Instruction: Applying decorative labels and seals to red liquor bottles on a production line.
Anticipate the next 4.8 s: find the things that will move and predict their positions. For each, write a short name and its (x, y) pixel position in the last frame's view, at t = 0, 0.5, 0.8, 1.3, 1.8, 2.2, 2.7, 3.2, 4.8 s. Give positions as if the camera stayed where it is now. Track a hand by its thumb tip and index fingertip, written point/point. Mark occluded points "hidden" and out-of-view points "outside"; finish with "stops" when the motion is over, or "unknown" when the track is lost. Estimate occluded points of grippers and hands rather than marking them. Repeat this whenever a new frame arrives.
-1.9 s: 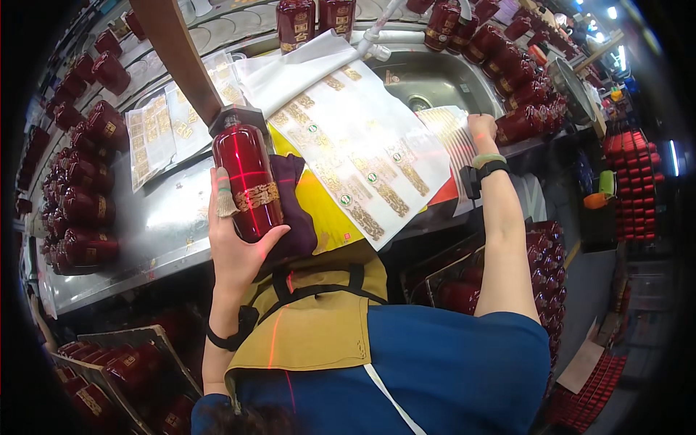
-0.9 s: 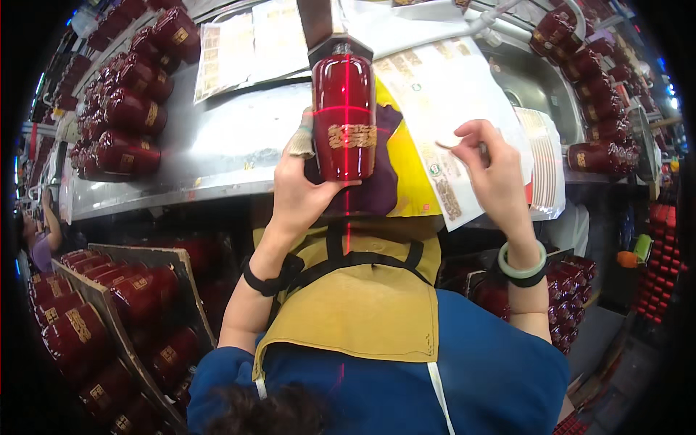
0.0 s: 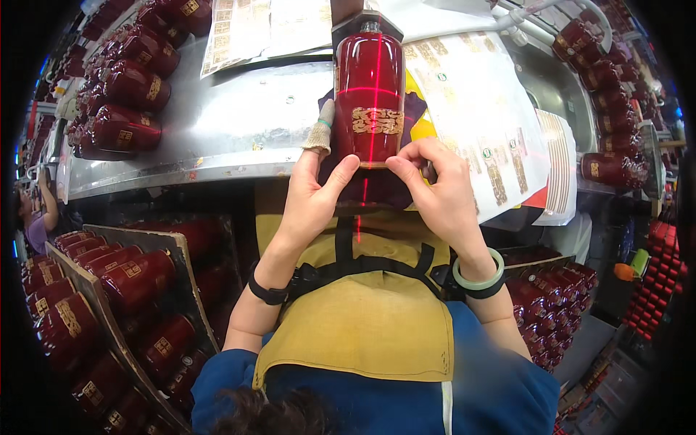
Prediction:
thin gold decal strip: (372, 165) (373, 165) (370, 165) (356, 166) (350, 155) (364, 160) (383, 166) (388, 165) (383, 166)
small black scraper: (430, 172) (429, 173) (428, 173) hidden hidden hidden (449, 170) (443, 168) (440, 170)
left hand: (358, 158)/(332, 109) (360, 158)/(332, 109) (339, 157)/(328, 116) (343, 169)/(332, 148) (326, 159)/(327, 146) (337, 157)/(336, 142) (347, 161)/(345, 147) (365, 164)/(359, 145) (358, 160)/(351, 140)
right hand: (390, 162)/(404, 166) (389, 163)/(403, 166) (389, 162)/(405, 167) (377, 165)/(389, 166) (363, 158)/(381, 160) (394, 166)/(406, 165) (412, 168)/(422, 168) (408, 165)/(418, 166) (403, 163)/(414, 164)

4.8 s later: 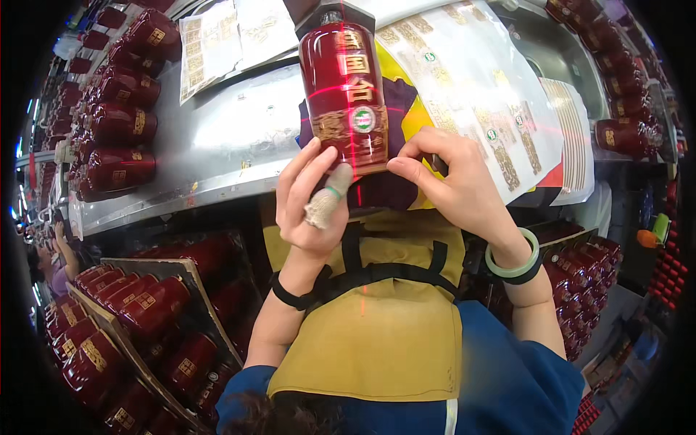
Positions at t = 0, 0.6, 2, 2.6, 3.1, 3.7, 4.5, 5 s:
thin gold decal strip: (372, 169) (375, 167) (377, 166) (376, 167) (370, 169) (363, 171) (352, 174) (372, 167)
small black scraper: (437, 164) (436, 164) (435, 162) (434, 161) (432, 162) (425, 163) (410, 161) (422, 157)
left hand: (346, 165)/(331, 147) (345, 166)/(337, 151) (359, 167)/(347, 149) (354, 167)/(343, 151) (341, 171)/(337, 155) (335, 171)/(325, 154) (335, 170)/(327, 155) (354, 171)/(332, 156)
right hand: (394, 163)/(408, 160) (395, 163)/(407, 162) (394, 162)/(404, 160) (393, 162)/(404, 160) (390, 163)/(402, 159) (382, 164)/(396, 161) (367, 163)/(386, 158) (378, 147)/(384, 151)

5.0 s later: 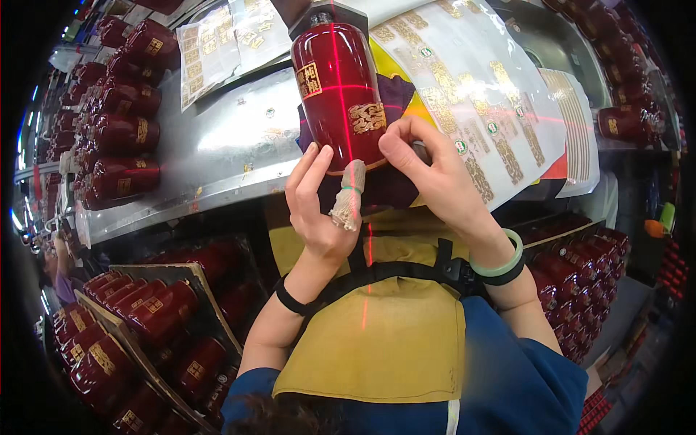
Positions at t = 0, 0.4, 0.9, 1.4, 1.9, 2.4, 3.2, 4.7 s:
red liquor bottle: (338, 94) (339, 98) (341, 98) (343, 91) (348, 95) (349, 97) (384, 130) (574, 194)
thin gold decal strip: (372, 165) (348, 171) (350, 168) (354, 168) (357, 167) (355, 166) (350, 215) hidden
white sheet of gold strips: (574, 128) (574, 128) (574, 128) (574, 128) (574, 128) (574, 128) (564, 138) (513, 88)
small black scraper: (421, 153) (420, 144) (393, 174) (392, 178) (399, 175) (418, 161) hidden (596, 174)
left hand: (354, 170)/(331, 156) (357, 174)/(330, 148) (341, 172)/(317, 124) (339, 166)/(347, 133) (337, 162)/(335, 132) (334, 172)/(304, 128) (297, 99)/(326, 88) (514, 232)/(512, 140)
right hand: (376, 144)/(383, 149) (420, 130)/(416, 113) (388, 159)/(390, 148) (387, 160)/(389, 150) (398, 154)/(401, 145) (415, 139)/(417, 131) (591, 166)/(590, 182) (562, 162)/(574, 147)

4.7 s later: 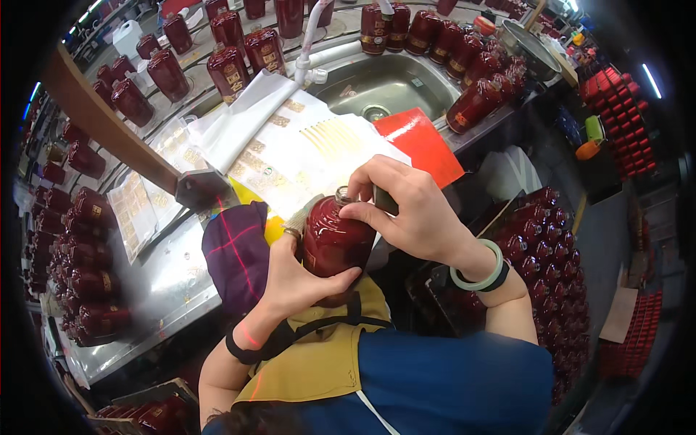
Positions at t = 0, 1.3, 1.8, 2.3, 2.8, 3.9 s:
red liquor bottle: (338, 236) (459, 112) (449, 113) hidden hidden (455, 111)
red liquor bottle: hidden hidden hidden (76, 325) (72, 333) (210, 257)
left hand: (355, 275)/(329, 211) (216, 247)/(186, 225) unknown
right hand: (343, 214)/(351, 196) (478, 85)/(482, 84) (442, 60)/(448, 55) unknown

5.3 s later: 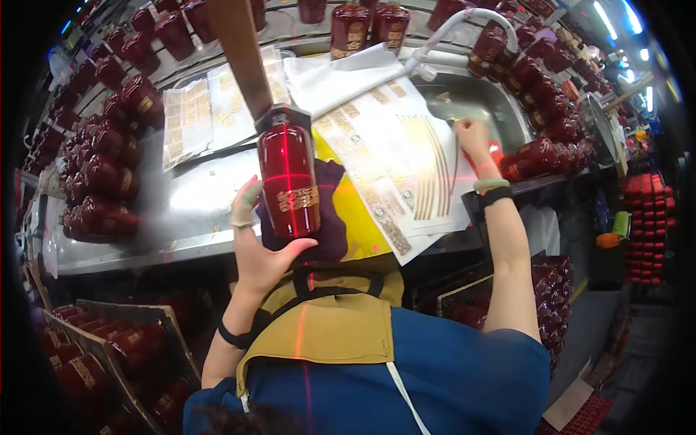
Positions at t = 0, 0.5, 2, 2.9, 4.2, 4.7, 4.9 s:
thin gold decal strip: (451, 121) (384, 178) (306, 231) (306, 231) (305, 231) (307, 230) (311, 230)
small black scraper: hidden (427, 187) (352, 230) (349, 230) (350, 229) (351, 229) (366, 223)
left hand: (307, 234)/(261, 184) (303, 230)/(266, 186) (293, 230)/(266, 195) (294, 231)/(265, 194) (292, 230)/(268, 196) (294, 230)/(290, 226) (286, 232)/(280, 225)
right hand: (455, 122)/(458, 125) (397, 183)/(400, 184) (317, 229)/(328, 229) (315, 229)/(328, 228) (315, 228)/(329, 228) (318, 228)/(329, 227) (332, 225)/(341, 224)

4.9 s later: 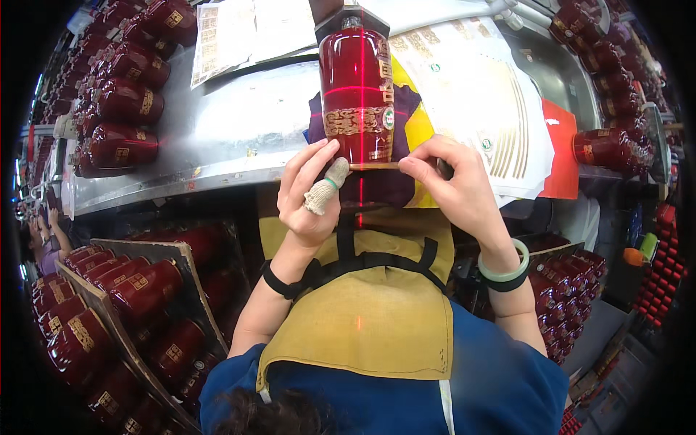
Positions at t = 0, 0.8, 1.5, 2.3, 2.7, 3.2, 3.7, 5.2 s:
left hand: (341, 163)/(336, 154) (345, 161)/(340, 151) (357, 161)/(354, 152) (342, 166)/(322, 144) (337, 165)/(329, 151) (343, 166)/(341, 154) (350, 160)/(347, 147) (344, 162)/(338, 142)

